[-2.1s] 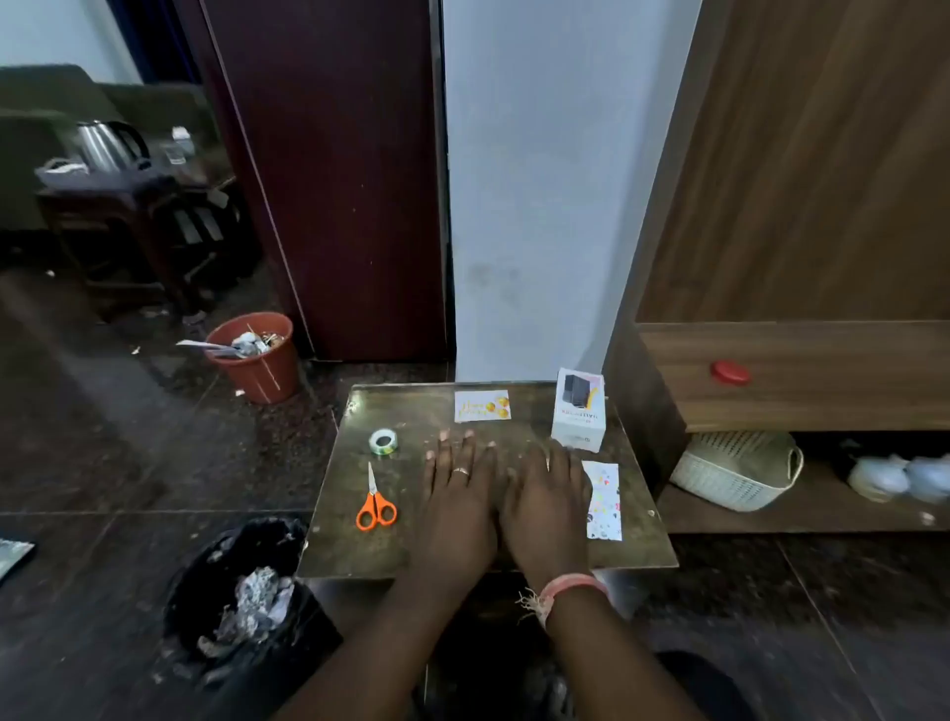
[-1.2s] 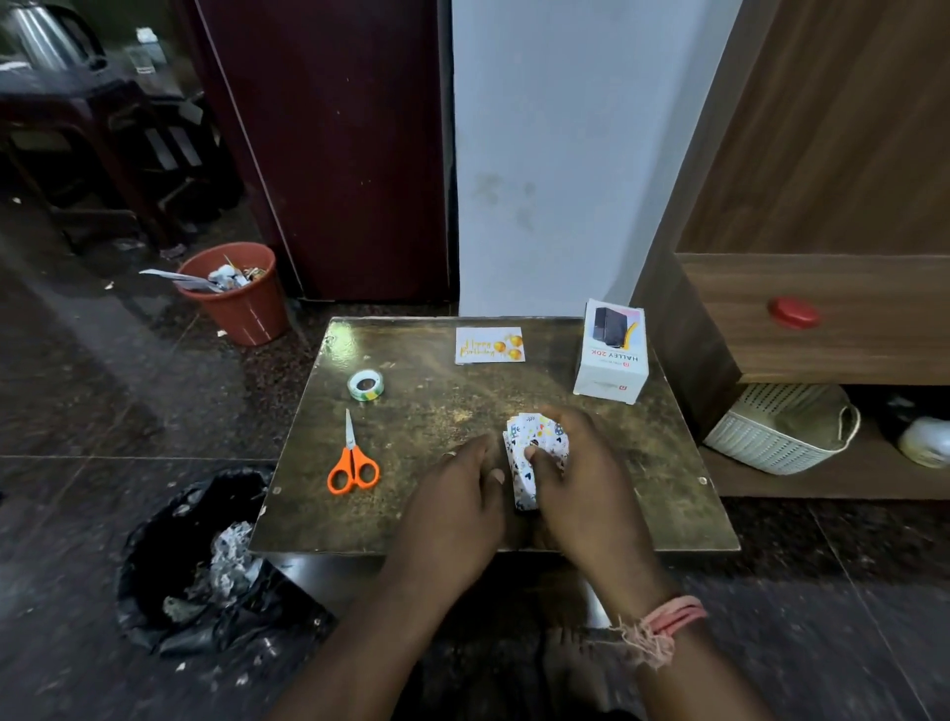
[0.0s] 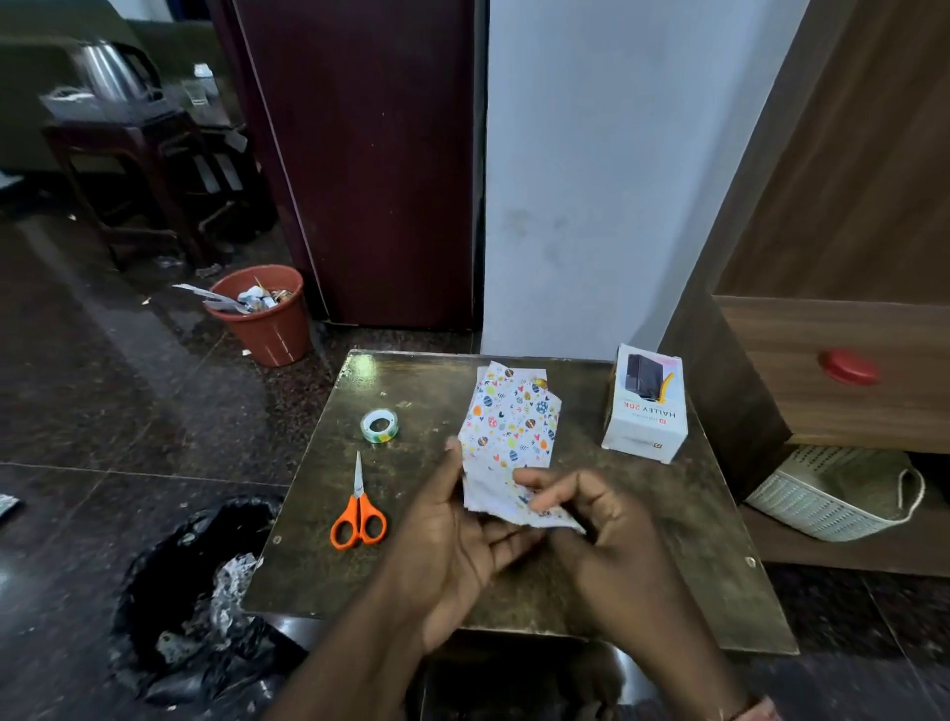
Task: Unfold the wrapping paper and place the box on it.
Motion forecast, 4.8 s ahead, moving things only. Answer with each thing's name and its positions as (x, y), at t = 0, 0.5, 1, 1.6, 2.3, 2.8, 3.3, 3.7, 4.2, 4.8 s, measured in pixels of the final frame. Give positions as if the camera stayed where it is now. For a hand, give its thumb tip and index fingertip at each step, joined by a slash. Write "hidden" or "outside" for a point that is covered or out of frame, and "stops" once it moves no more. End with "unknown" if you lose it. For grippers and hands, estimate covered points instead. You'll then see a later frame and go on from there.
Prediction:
patterned wrapping paper: (511, 440) (519, 489) (508, 469) (490, 496) (501, 497) (524, 541) (541, 550) (536, 542) (530, 537) (527, 535)
white product box: (646, 403) (646, 403) (646, 403) (646, 403) (646, 403) (646, 403) (646, 403) (646, 403) (647, 390) (652, 373)
left hand: (461, 442)/(518, 454) (528, 493)/(535, 486) (446, 469)/(467, 456) (479, 468)/(472, 472) (522, 518)/(502, 490) (387, 478)/(375, 458) (415, 528)/(409, 415) (526, 564)/(529, 489) (541, 557)/(525, 476) (548, 533)/(516, 461)
right hand: (557, 537)/(539, 519) (501, 506)/(523, 459) (591, 492)/(608, 441) (519, 526)/(525, 488) (501, 480)/(515, 459) (662, 533)/(655, 516) (671, 514)/(696, 481) (597, 519)/(596, 493) (596, 416)/(676, 415) (617, 434)/(723, 374)

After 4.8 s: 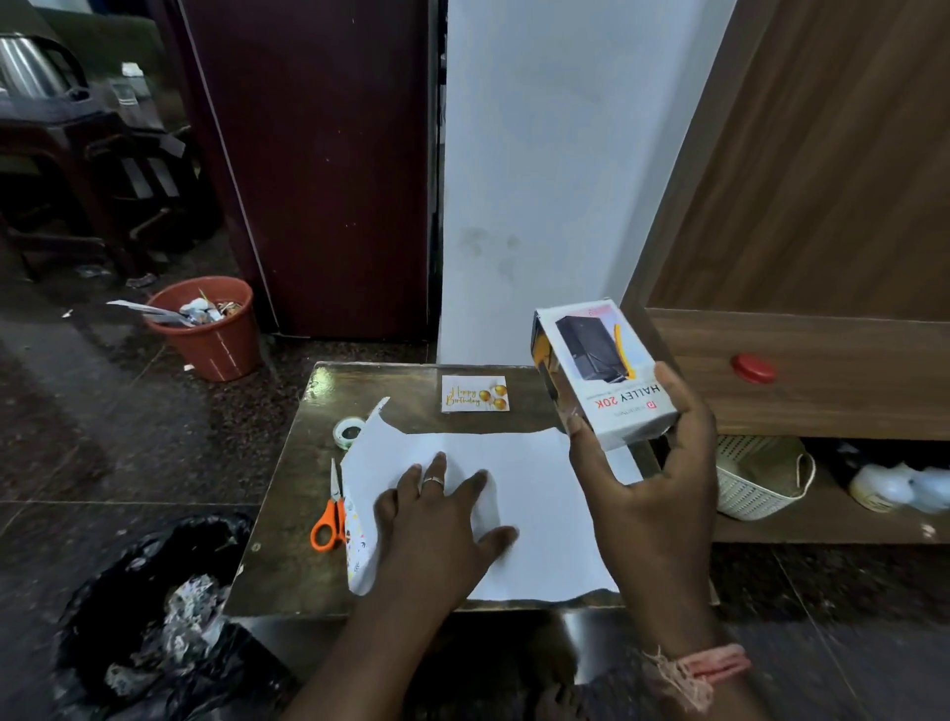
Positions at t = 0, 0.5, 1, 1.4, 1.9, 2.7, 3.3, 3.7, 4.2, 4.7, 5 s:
white product box: (600, 375) (561, 438) (541, 439) (506, 461) (522, 457) (527, 426) (551, 447) (533, 442) (533, 434) stops
left hand: (515, 520)/(484, 459) (483, 471)/(475, 438) (459, 421)/(458, 415) (454, 431)/(486, 441) (477, 446)/(524, 492) (531, 483)/(496, 402) (533, 486)/(517, 426) (515, 478)/(504, 426) (490, 444)/(490, 414) (516, 463)/(491, 430) (509, 462)/(492, 427)
right hand: (574, 426)/(654, 373) (541, 467)/(593, 425) (606, 413)/(580, 428) (587, 407)/(540, 426) (578, 425)/(552, 419) (548, 440)/(553, 415) (576, 445)/(541, 429) (563, 439)/(535, 426) (528, 441)/(528, 416) (559, 432)/(540, 417) (549, 442)/(547, 418)

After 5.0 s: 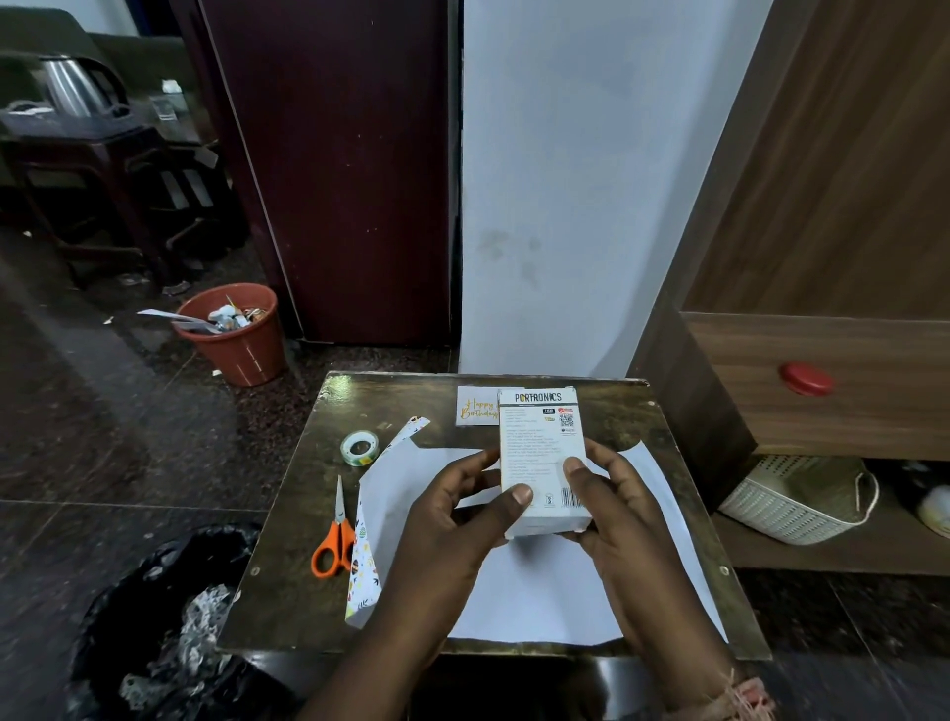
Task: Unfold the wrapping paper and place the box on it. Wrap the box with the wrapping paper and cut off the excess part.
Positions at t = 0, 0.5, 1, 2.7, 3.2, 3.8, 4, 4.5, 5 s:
patterned wrapping paper: (534, 568) (534, 568) (534, 568) (592, 531) (582, 525) (574, 526) (577, 530) (558, 529) (531, 519)
white product box: (542, 459) (549, 478) (561, 519) hidden hidden hidden hidden hidden hidden
left hand: (522, 491)/(506, 448) (530, 481)/(515, 466) (464, 471)/(473, 444) (545, 513)/(542, 478) (556, 518)/(502, 439) (551, 517)/(494, 445) (558, 520)/(495, 445) (521, 508)/(519, 471) (518, 492)/(503, 472)
right hand: (569, 468)/(567, 438) (576, 459)/(571, 466) (577, 501)/(583, 502) (633, 461)/(589, 489) (587, 504)/(615, 514) (588, 559)/(599, 499) (588, 536)/(589, 523) (571, 539)/(576, 521) (546, 518)/(558, 489)

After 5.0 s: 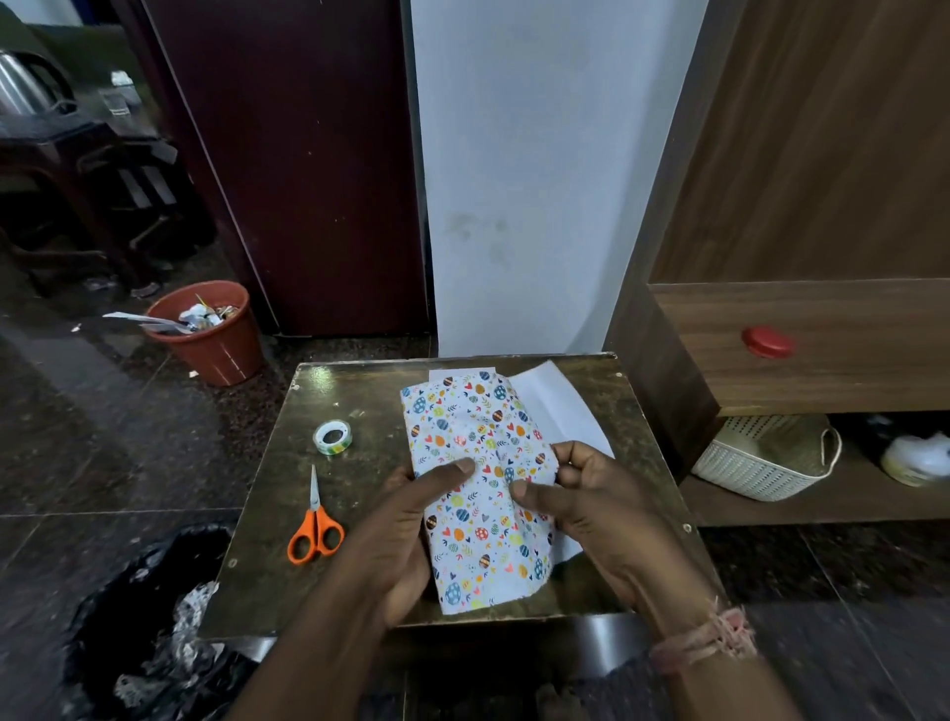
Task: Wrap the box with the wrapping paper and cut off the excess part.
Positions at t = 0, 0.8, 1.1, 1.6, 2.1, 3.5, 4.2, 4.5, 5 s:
patterned wrapping paper: (490, 491) (480, 500) (470, 497) (469, 493) (461, 489) (479, 481) (481, 488) (481, 487) (468, 491)
left hand: (482, 467)/(472, 450) (458, 436)/(470, 428) (443, 430)/(476, 422) (427, 425)/(476, 422) (461, 443)/(470, 439) (473, 465)/(468, 426) (476, 494)/(465, 431) (478, 490)/(460, 431) (490, 486)/(459, 428)
right hand: (512, 491)/(524, 463) (512, 435)/(501, 437) (498, 439)/(510, 453) (495, 450)/(482, 427) (498, 463)/(480, 443) (513, 468)/(500, 447) (492, 473)/(570, 398) (492, 468)/(565, 404) (512, 459)/(554, 495)

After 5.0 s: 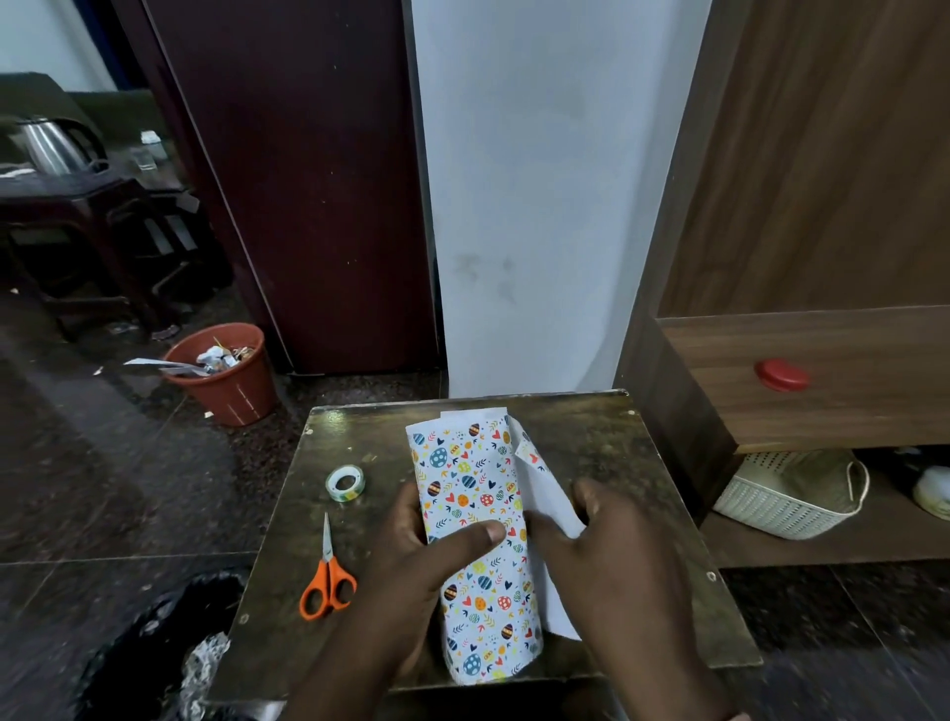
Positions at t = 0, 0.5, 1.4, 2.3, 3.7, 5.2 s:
patterned wrapping paper: (482, 543) (453, 513) (441, 516) (456, 515) (472, 528) (492, 540)
left hand: (504, 537)/(471, 475) (491, 508)/(461, 472) (448, 473)/(452, 469) (443, 484)/(460, 470) (446, 501)/(430, 450) (346, 556)/(343, 577)
right hand: (526, 507)/(571, 546) (486, 536)/(474, 505) (462, 539)/(474, 496) (443, 606)/(481, 483) (471, 579)/(488, 497) (623, 463)/(611, 461)

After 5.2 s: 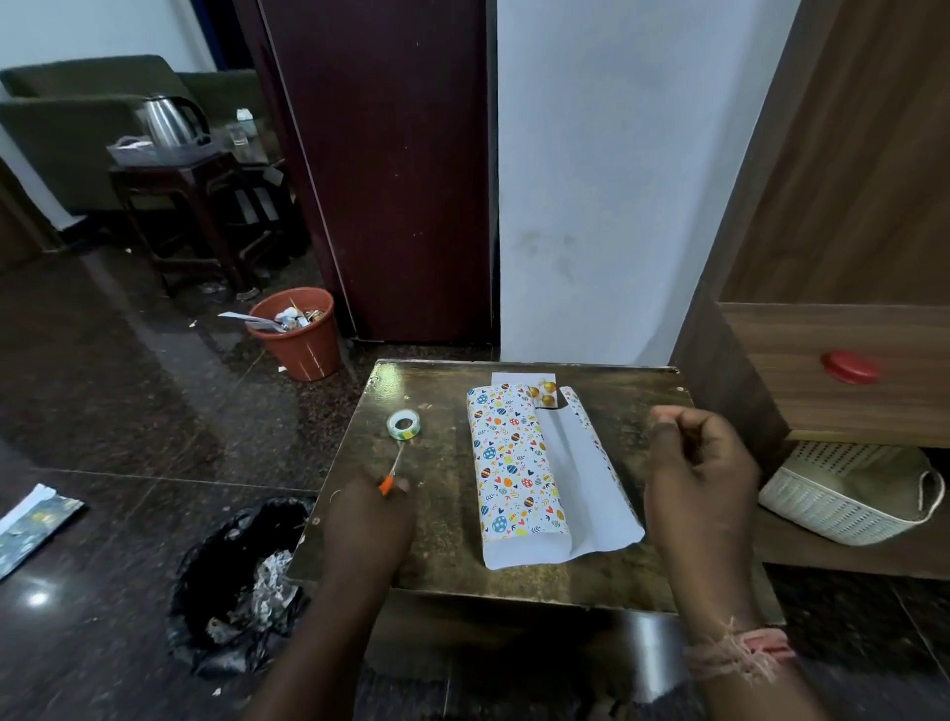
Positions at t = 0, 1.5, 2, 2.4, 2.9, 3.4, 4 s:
patterned wrapping paper: (531, 476) (528, 475) (545, 475) (534, 465) (537, 453) (541, 458) (545, 458)
orange-handled scissors: (390, 479) (621, 477) (663, 482) (669, 498) (648, 608) (627, 607) (619, 599)
left hand: (402, 480)/(398, 497) (613, 591)/(640, 588) (599, 538)/(609, 551) (594, 531)/(599, 541) (594, 516)/(600, 519) (596, 515)/(617, 534) (594, 512)/(620, 534)
right hand: (662, 419)/(650, 416) (625, 505)/(641, 513) (657, 516)/(681, 516) (645, 536)/(646, 547) (620, 634)/(636, 660) (602, 638)/(623, 675) (592, 614)/(608, 649)

